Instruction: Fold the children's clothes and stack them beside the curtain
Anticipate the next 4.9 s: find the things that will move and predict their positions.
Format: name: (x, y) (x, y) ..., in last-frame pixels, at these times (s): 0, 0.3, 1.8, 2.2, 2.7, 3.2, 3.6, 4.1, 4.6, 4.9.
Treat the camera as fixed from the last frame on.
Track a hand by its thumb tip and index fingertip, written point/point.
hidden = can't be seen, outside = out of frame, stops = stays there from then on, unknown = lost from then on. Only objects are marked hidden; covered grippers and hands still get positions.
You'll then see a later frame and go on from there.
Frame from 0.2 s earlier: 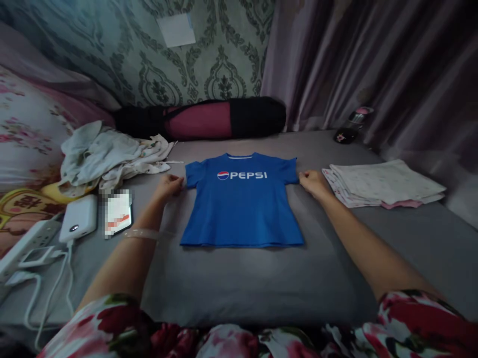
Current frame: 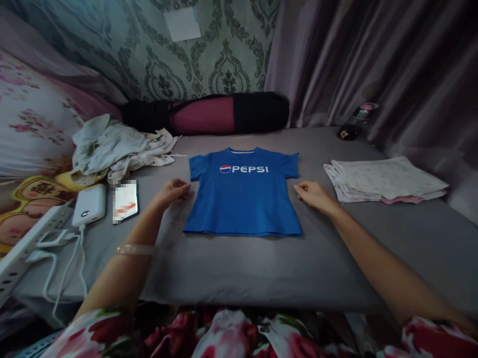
left hand: (193, 185)/(188, 188) (195, 214)/(193, 210) (200, 210)/(200, 210) (244, 202)/(240, 188) (218, 195)/(211, 188) (245, 170)/(240, 162) (245, 160)/(240, 154) (243, 157)/(235, 150) (221, 165)/(215, 159) (218, 173)/(213, 165)
right hand: (293, 186)/(295, 193) (291, 228)/(285, 213) (287, 217)/(283, 221) (254, 204)/(254, 190) (273, 198)/(280, 186) (251, 172)/(256, 164) (247, 159)/(252, 152) (248, 156)/(252, 149) (267, 165)/(269, 159) (275, 177)/(278, 165)

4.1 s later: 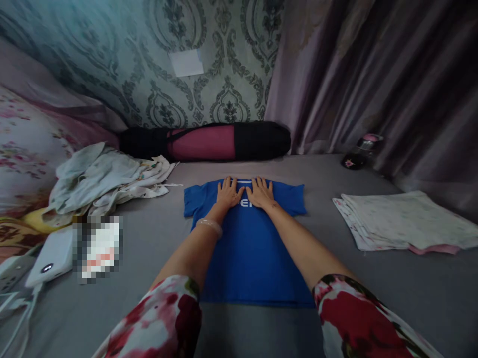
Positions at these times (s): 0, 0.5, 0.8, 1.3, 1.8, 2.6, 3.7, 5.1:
blue Pepsi children's T-shirt: (248, 234) (244, 230) (243, 230) (245, 236) (249, 237) (242, 235) (244, 238) (236, 234)
left hand: (244, 188)/(235, 179) (219, 197)/(213, 190) (215, 207)/(210, 197) (224, 253)/(219, 225) (262, 255)/(263, 235) (305, 209)/(302, 201) (275, 184)/(272, 184) (254, 195)/(257, 182)
right hand: (249, 187)/(253, 179) (271, 199)/(272, 190) (281, 215)/(283, 199) (300, 277)/(293, 225) (306, 260)/(312, 273) (302, 264)/(304, 272) (304, 283)/(287, 253) (269, 224)/(269, 211)

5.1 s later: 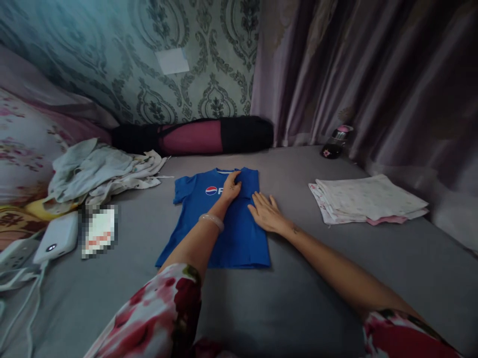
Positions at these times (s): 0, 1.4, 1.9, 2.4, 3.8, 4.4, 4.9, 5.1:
left hand: (239, 183)/(242, 171) (243, 188)/(252, 187) (243, 187)/(249, 182) (233, 185)/(239, 178) (209, 213)/(207, 202) (207, 215)/(203, 204) stops
right hand: (249, 205)/(252, 195) (258, 173)/(253, 171) (253, 168)/(255, 171) (243, 176)/(251, 171) (238, 187)/(246, 179) (238, 201)/(246, 190) (238, 222)/(246, 207) (236, 232)/(243, 214)

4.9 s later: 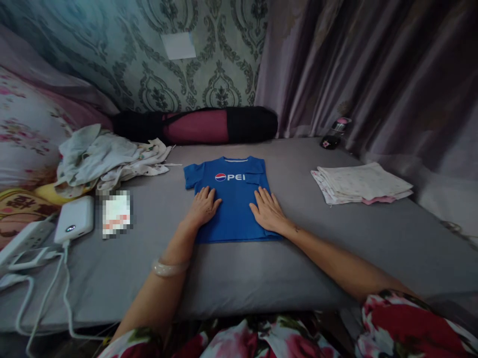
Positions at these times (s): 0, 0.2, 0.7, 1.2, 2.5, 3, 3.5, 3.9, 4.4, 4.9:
left hand: (220, 200)/(214, 191) (220, 200)/(214, 190) (219, 200)/(214, 190) (217, 200)/(213, 191) (194, 200)/(192, 207) (198, 208)/(190, 214) (210, 203)/(202, 208) (220, 203)/(213, 209) (210, 197)/(212, 196) (211, 198)/(214, 192)
right hand: (251, 204)/(256, 192) (250, 213)/(254, 198) (247, 182)/(250, 184) (243, 166)/(251, 160) (184, 174)/(187, 173) (192, 169)/(191, 168) (219, 163)/(216, 158) (230, 171)/(229, 166) unknown

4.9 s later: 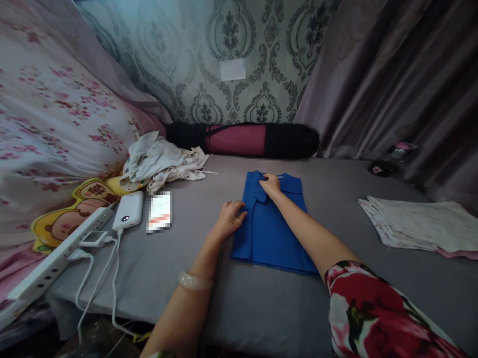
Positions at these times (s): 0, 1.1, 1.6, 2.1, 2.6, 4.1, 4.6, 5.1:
left hand: (245, 213)/(248, 207) (239, 207)/(241, 206) (238, 206)/(240, 206) (236, 206)/(239, 206) (235, 206)/(238, 205) (236, 206)/(239, 206) (250, 211)/(251, 204) (252, 222)/(251, 209)
right hand: (260, 183)/(256, 177) (247, 181)/(248, 175) (243, 182)/(248, 175) (243, 186)/(249, 179) (243, 188)/(249, 180) (245, 179)/(252, 173) (279, 186)/(286, 180) (284, 200)/(287, 190)

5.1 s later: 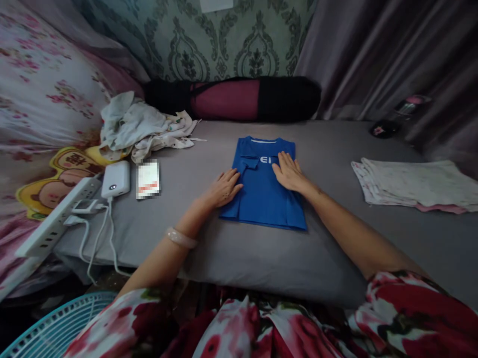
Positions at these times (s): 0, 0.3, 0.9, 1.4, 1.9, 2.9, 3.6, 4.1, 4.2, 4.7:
blue Pepsi children's T-shirt: (264, 182) (266, 182) (266, 181) (266, 180) (265, 181) (266, 174) stops
left hand: (241, 186)/(241, 175) (236, 213)/(240, 201) (240, 223)/(244, 210) (232, 217)/(242, 210) (228, 214)/(238, 203) (235, 189)/(234, 186) (238, 191)/(242, 179) (261, 209)/(263, 191) (260, 210)/(263, 191) (265, 190)/(261, 177)
right hand: (274, 164)/(279, 154) (289, 211)/(288, 189) (286, 229)/(281, 207) (301, 228)/(283, 215) (301, 224)/(287, 211) (298, 197)/(295, 193) (291, 198)/(286, 184) (266, 215)/(262, 196) (266, 214)/(262, 196) (273, 190)/(273, 177)

